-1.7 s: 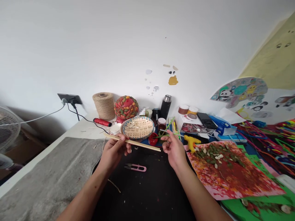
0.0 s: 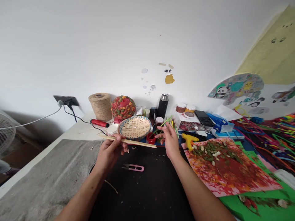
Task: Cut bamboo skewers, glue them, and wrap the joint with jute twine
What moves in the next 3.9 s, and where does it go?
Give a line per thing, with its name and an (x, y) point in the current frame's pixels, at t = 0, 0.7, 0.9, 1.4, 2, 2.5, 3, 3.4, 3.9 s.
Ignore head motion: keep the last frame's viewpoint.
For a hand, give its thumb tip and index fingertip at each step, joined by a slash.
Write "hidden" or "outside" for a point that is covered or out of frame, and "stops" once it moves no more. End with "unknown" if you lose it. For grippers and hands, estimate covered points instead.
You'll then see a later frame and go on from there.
bamboo stick: (130, 141) (128, 141) (125, 141) (126, 141) (126, 141) (125, 141) (123, 139) (128, 146) (139, 162)
bamboo stick: (130, 142) (128, 142) (125, 142) (126, 142) (126, 142) (126, 142) (123, 140) (127, 147) (140, 162)
left hand: (123, 136)/(125, 138) (120, 136)/(123, 139) (122, 137)/(125, 139) (119, 135)/(125, 137) (119, 135)/(125, 136) (122, 135)/(125, 138) (132, 144)/(136, 144) (132, 146)/(136, 150) (146, 170)/(143, 178)
right hand: (164, 125)/(165, 121) (159, 133)/(151, 137) (151, 139)/(147, 144) (146, 144)/(147, 150) (146, 144)/(147, 150) (144, 145)/(145, 152) (141, 149)/(140, 155) (137, 154)/(139, 161) (137, 155)/(137, 157)

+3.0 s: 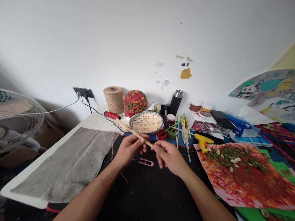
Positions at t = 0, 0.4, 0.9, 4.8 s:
bamboo stick: (136, 133) (140, 140) (151, 158) (153, 142)
bamboo stick: (136, 134) (140, 142) (152, 158) (153, 144)
left hand: (145, 139)/(148, 139) (145, 141)/(147, 145) (158, 167)/(154, 174) (145, 148)/(140, 153)
right hand: (153, 145)/(151, 151) (150, 149)/(150, 157) (150, 150)/(148, 152) (172, 131)/(162, 138)

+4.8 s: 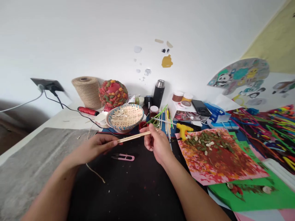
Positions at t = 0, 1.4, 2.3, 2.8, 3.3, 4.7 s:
bamboo stick: (131, 137) (134, 136) (129, 140) (129, 136) (120, 130) (113, 135)
bamboo stick: (131, 139) (134, 138) (129, 141) (129, 137) (120, 132) (113, 137)
left hand: (122, 143)/(118, 150) (125, 142)/(125, 150) unknown
right hand: (150, 122)/(141, 132) (150, 123)/(138, 131) (138, 134)/(138, 142) (143, 129)/(143, 137) (144, 127)/(147, 135) (136, 135)/(136, 137)

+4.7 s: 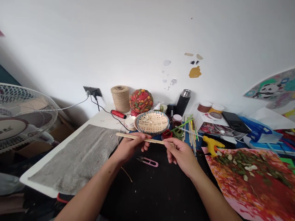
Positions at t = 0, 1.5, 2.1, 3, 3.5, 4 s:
bamboo stick: (143, 138) (141, 136) (148, 134) (143, 123) (151, 126) (152, 125)
bamboo stick: (143, 140) (141, 137) (148, 136) (144, 124) (153, 128) (153, 126)
pink thread snips: (148, 161) (148, 161) (148, 161) (148, 161) (147, 161) (153, 157)
left hand: (147, 136)/(151, 138) (147, 135)/(149, 137) (131, 123)/(136, 122) (139, 133)/(141, 135) (145, 134)/(146, 139) (146, 133)/(146, 139)
right hand: (164, 141)/(162, 143) (166, 139)/(163, 146) (170, 137)/(165, 144) (164, 143)/(161, 150) (147, 169)/(149, 160) (151, 158)/(150, 158)

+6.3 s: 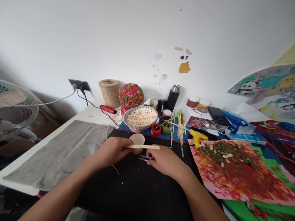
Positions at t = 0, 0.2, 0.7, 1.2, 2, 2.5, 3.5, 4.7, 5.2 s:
bamboo stick: (141, 146) (142, 146) (133, 127) (128, 126) (139, 146) (150, 142) (134, 123) (135, 127) (135, 128)
bamboo stick: (141, 148) (142, 148) (134, 128) (127, 127) (141, 148) (153, 141) (162, 137) (148, 129) (151, 129)
left hand: (131, 149)/(132, 153) (133, 148)/(134, 152) (130, 138)/(133, 141) (138, 130)/(139, 136) (127, 148)/(135, 146) (138, 148)/(143, 150) (138, 129)/(138, 125) (136, 132)/(135, 138) (136, 134)/(135, 138)
right hand: (149, 161)/(148, 158) (148, 163)/(147, 160) (144, 157)/(145, 157) (140, 150)/(139, 152) (143, 149)/(141, 153) (152, 141)/(148, 144) (166, 133)/(161, 135) (142, 133)/(144, 141) (143, 134)/(144, 141)

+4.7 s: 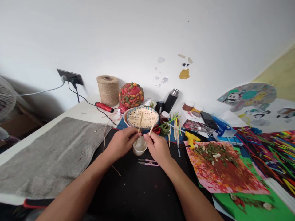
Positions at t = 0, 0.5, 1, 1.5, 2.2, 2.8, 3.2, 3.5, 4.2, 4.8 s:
bamboo stick: (139, 128) (139, 129) (134, 130) (132, 131) (133, 130) (134, 131) (133, 131) (133, 131) (134, 131) (136, 129)
bamboo stick: (151, 130) (153, 130) (156, 131) (154, 131) (156, 132) (156, 132) (158, 134) (158, 135) (156, 136) (159, 133)
left hand: (141, 134)/(139, 139) (140, 135)/(139, 139) (137, 136)/(137, 139) (136, 138)/(137, 140) (136, 135)/(137, 136) (137, 137)/(136, 139) stops
right hand: (146, 134)/(146, 142) (147, 135)/(146, 142) (148, 136)/(147, 142) (146, 138)/(146, 145) (148, 137)/(148, 145) (148, 137)/(148, 145) (148, 140)/(146, 144) (148, 141)/(146, 145) (146, 144)/(144, 147) (149, 140)/(146, 144)

